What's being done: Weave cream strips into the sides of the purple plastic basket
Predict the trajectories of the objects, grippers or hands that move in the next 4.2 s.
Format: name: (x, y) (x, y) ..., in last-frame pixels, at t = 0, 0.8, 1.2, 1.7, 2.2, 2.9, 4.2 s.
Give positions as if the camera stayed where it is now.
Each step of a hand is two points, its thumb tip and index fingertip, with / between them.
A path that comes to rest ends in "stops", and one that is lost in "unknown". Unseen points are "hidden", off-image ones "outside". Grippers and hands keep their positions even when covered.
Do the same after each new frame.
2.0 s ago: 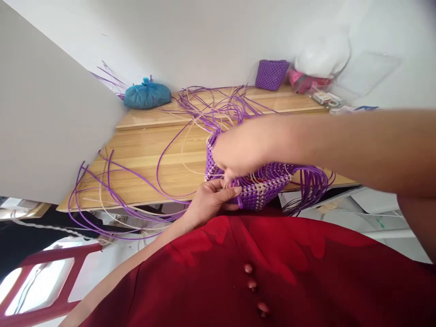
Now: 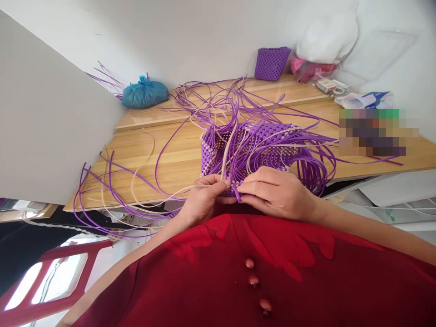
half-woven purple and cream basket: (251, 156) (250, 158) (250, 159) (252, 157) (253, 152) (250, 165) (248, 165)
cream plastic weaving strip: (184, 190) (184, 190) (185, 191) (185, 187) (186, 189) (185, 189) (190, 182)
left hand: (237, 181)/(230, 185) (235, 182)/(228, 187) (242, 186)/(231, 187) (239, 188)/(230, 188) (237, 187)/(229, 186) (238, 189)/(231, 183) (228, 184)/(222, 182)
right hand: (242, 197)/(239, 198) (243, 209)/(252, 214) (237, 210)/(254, 212) (239, 173)/(240, 176) (239, 174)/(237, 174) (250, 110)/(261, 118) (295, 155)/(308, 174)

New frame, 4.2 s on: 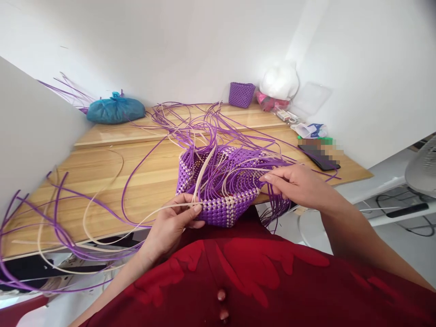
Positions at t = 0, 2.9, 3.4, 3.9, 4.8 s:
half-woven purple and cream basket: (223, 186) hidden (215, 174) (211, 168) (221, 184)
cream plastic weaving strip: (163, 208) hidden (161, 185) (160, 184) (161, 201)

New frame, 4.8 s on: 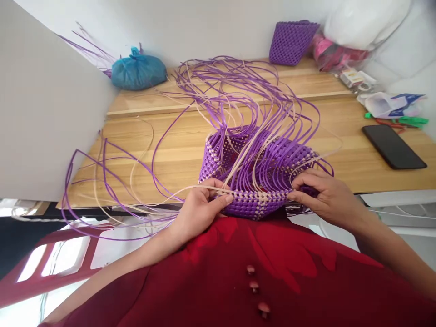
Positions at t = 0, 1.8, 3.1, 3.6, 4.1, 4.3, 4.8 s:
cream plastic weaving strip: (191, 187) (190, 211) (235, 175) (269, 182) (268, 180) (235, 198) (225, 200)
right hand: (289, 191)/(297, 193) (233, 202)/(239, 199) (241, 172)/(229, 174) (248, 198)/(233, 190) (242, 206)/(221, 189) (244, 198)/(232, 193) (229, 193)/(242, 202)

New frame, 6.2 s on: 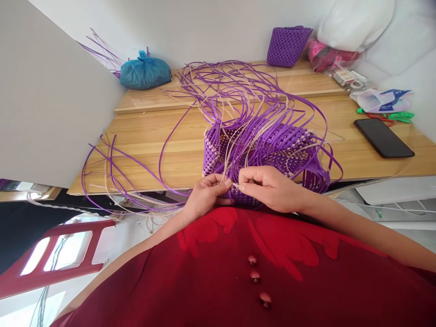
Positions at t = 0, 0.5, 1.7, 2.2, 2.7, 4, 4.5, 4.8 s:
cream plastic weaving strip: (236, 185) (235, 179) (236, 178) (230, 177) (241, 181) (223, 179) (216, 179) (212, 179)
right hand: (241, 186)/(251, 193) (244, 207)/(250, 208) (259, 209)/(264, 221) (234, 172)/(234, 177) (251, 180)/(255, 183) (226, 174)/(227, 180) unknown

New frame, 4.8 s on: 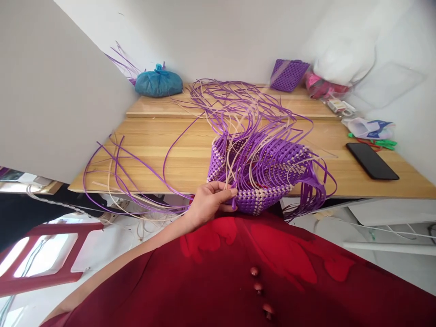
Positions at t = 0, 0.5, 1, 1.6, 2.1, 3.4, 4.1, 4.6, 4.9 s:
half-woven purple and cream basket: (258, 173) (256, 180) (258, 175) (257, 174) (259, 167) (261, 162) (259, 164) stops
cream plastic weaving strip: (217, 185) (211, 184) (193, 182) (183, 186) (187, 172) (190, 183) (192, 179) stops
left hand: (240, 191)/(230, 194) (241, 194)/(233, 192) (242, 193)/(234, 189) (238, 193)/(232, 186) (233, 189)/(230, 185) (237, 180)/(227, 185) (240, 181)/(230, 186) (235, 182)/(229, 187) (238, 184)/(229, 189)

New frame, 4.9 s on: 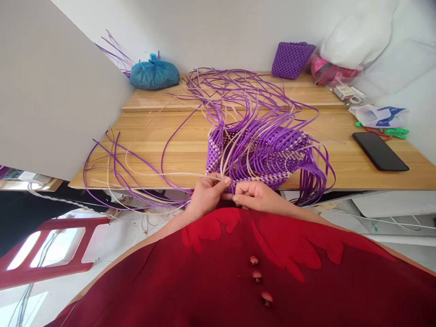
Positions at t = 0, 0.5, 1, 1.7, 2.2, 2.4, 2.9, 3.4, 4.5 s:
half-woven purple and cream basket: (256, 158) (258, 161) (257, 168) (258, 168) (256, 168) (256, 167) (255, 166) stops
cream plastic weaving strip: (187, 174) (189, 175) (189, 176) (192, 175) (227, 162) (225, 159) (221, 158) (223, 173) (223, 145)
left hand: (236, 179)/(228, 184) (238, 182)/(230, 184) (236, 180)/(226, 185) (233, 188)/(225, 163) (231, 181)/(225, 180) (230, 180)/(223, 178) (227, 179)/(224, 172) (228, 180)/(222, 174) (231, 183)/(226, 178)
right hand: (230, 200)/(242, 204) (230, 169)/(233, 174) (239, 132)/(247, 139) (225, 165)/(231, 167) (236, 156)/(241, 161) (232, 156)/(230, 153) (223, 159)/(219, 154) (222, 163)/(220, 169) (231, 160)/(223, 160)

